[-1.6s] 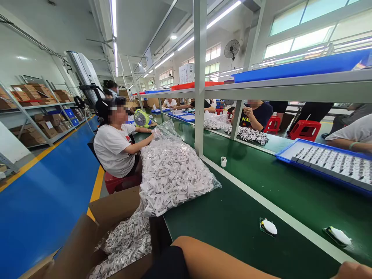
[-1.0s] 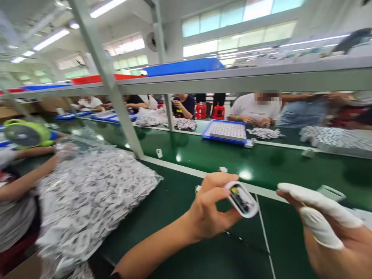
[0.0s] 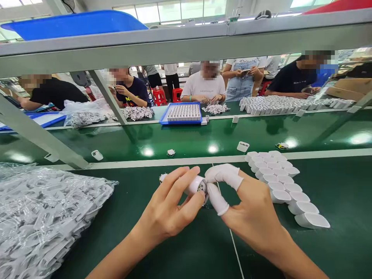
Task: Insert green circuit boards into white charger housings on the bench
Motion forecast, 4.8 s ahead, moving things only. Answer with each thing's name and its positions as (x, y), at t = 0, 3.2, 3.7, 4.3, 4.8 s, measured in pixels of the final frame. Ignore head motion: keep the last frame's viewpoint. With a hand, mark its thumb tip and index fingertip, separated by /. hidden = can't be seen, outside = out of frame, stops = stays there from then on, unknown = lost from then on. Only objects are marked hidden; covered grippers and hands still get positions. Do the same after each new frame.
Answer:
white charger housing with circuit board: (198, 186) (144, 153) stops
white charger housing: hidden (172, 214) (175, 199) (194, 195) (189, 204)
green circuit board: (171, 153) hidden hidden (233, 229) (199, 230)
left hand: (193, 188)/(200, 196) (174, 228)/(180, 206) (182, 219)/(181, 188) (197, 209)/(196, 171) (193, 217)/(195, 178)
right hand: (214, 181)/(206, 184) (182, 175)/(176, 177) (201, 191)/(197, 192) (242, 267)/(240, 210) (205, 257)/(204, 237)

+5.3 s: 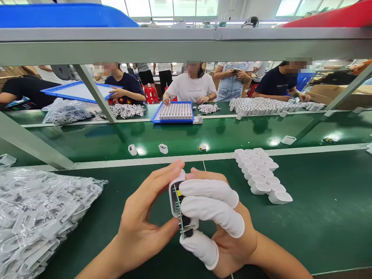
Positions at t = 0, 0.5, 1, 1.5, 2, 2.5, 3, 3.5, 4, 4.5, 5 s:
white charger housing: (177, 195) (178, 178) (182, 179) (170, 182) (171, 178) (168, 186) (167, 186) (169, 185) (168, 187) (170, 181) (177, 181)
green circuit board: (183, 211) (178, 180) (180, 179) (170, 183) (171, 179) (167, 188) (167, 188) (168, 186) (169, 188) (169, 182) hidden
left hand: (182, 205)/(183, 169) (179, 187)/(177, 157) (180, 183)/(181, 165) (179, 180)/(167, 169) (174, 181)/(169, 169) (181, 181)/(161, 176) (178, 182)/(160, 176) (177, 181)/(164, 173) (178, 183)/(163, 175) (178, 181)/(166, 169) (186, 181)/(178, 171)
right hand: (185, 228)/(184, 214) (175, 197)/(178, 160) (172, 190)/(173, 162) (177, 187)/(167, 174) (178, 184)/(166, 174) (173, 192)/(169, 176) (172, 194)/(172, 180) (174, 190)/(164, 179) (173, 193)/(166, 178) (177, 186)/(170, 174) (184, 177)/(179, 170)

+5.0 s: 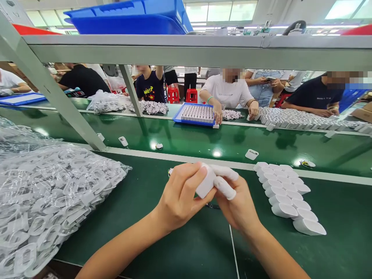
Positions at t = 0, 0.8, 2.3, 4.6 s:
white charger housing: (205, 181) (206, 150) (250, 185) (145, 140)
green circuit board: (159, 146) hidden hidden (154, 179)
left hand: (212, 182)/(209, 171) (164, 150)/(163, 141) unknown
right hand: (213, 177)/(207, 170) (206, 145)/(209, 145) (253, 183)/(240, 175) unknown

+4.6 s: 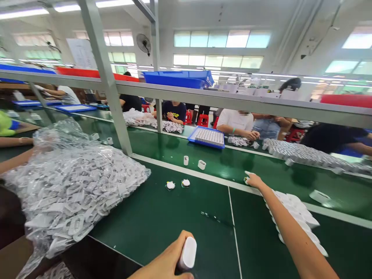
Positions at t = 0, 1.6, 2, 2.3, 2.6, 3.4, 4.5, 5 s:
white charger housing: (187, 253) (215, 175) (216, 174) (212, 168) (214, 167) (213, 166) (213, 167) (214, 169)
green circuit board: hidden (226, 178) (228, 179) (230, 180) (216, 173) (213, 172) stops
left hand: outside/(191, 250) (219, 184)/(220, 163) (217, 183)/(219, 160) (211, 177)/(215, 154) (214, 175)/(219, 154) (212, 176)/(219, 154) (214, 172)/(216, 157) (211, 172)/(216, 159)

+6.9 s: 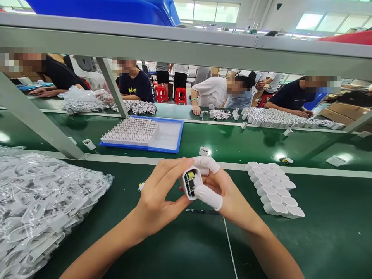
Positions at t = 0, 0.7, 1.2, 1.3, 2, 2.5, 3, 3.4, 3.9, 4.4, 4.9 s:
white charger housing: (192, 183) (190, 179) (191, 181) (190, 181) (177, 182) (180, 182) (179, 183) (179, 182) (172, 187) (180, 194) (186, 197)
green circuit board: (191, 184) (188, 180) (190, 182) (190, 182) (177, 183) (179, 184) (178, 185) (178, 184) (172, 189) (180, 196) (186, 198)
black tweezers: (205, 212) (205, 212) (205, 212) (205, 212) (205, 212) (205, 212) (205, 212) (205, 212) (197, 209) (217, 194) (214, 192)
left hand: (192, 184)/(197, 163) (189, 181)/(193, 160) (194, 180)/(191, 163) (196, 180)/(187, 166) (185, 178)/(171, 178) (190, 178)/(172, 177) (184, 178)/(173, 180) (186, 176)/(173, 178) (192, 183)/(178, 167) (189, 189)/(184, 166) (191, 190)/(192, 172)
right hand: (191, 189)/(186, 165) (194, 178)/(187, 165) (195, 172)/(187, 165) (196, 173)/(187, 164) (183, 185)/(177, 176) (184, 186)/(177, 178) (185, 187)/(173, 181) (186, 187)/(176, 175) (209, 205)/(198, 208) (229, 194)/(219, 189) (227, 193)/(220, 186)

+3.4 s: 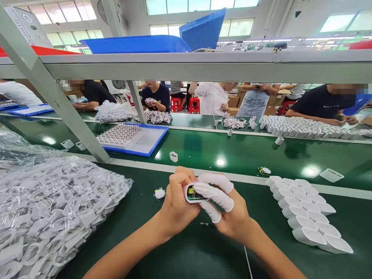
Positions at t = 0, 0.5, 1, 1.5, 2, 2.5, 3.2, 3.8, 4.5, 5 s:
white charger housing: (196, 192) (191, 196) (199, 204) (203, 208) (206, 208) (195, 199) (197, 194) (200, 192) (200, 196) (199, 203)
green circuit board: (195, 194) (190, 199) (199, 207) (203, 209) (206, 210) (194, 202) (197, 198) (200, 197) (200, 200) (199, 206)
black tweezers: (209, 224) (212, 223) (237, 209) (234, 206) (236, 209) (246, 212) (240, 216) (238, 211) (241, 214) (237, 215)
left hand: (202, 187)/(191, 187) (210, 195)/(197, 177) (206, 200)/(203, 177) (208, 201)/(210, 183) (210, 204)/(208, 179) (206, 192)/(204, 167) (197, 190)/(203, 170) (197, 191)/(198, 165) (200, 196)/(197, 171) (197, 202)/(200, 178)
right hand: (204, 197)/(195, 185) (226, 220)/(214, 222) (250, 210)/(240, 203) (248, 209)/(240, 200) (250, 208)/(241, 201) (252, 214)/(244, 203) (250, 220)/(244, 210) (246, 212)/(237, 211) (247, 213)/(240, 204) (247, 217)/(239, 208)

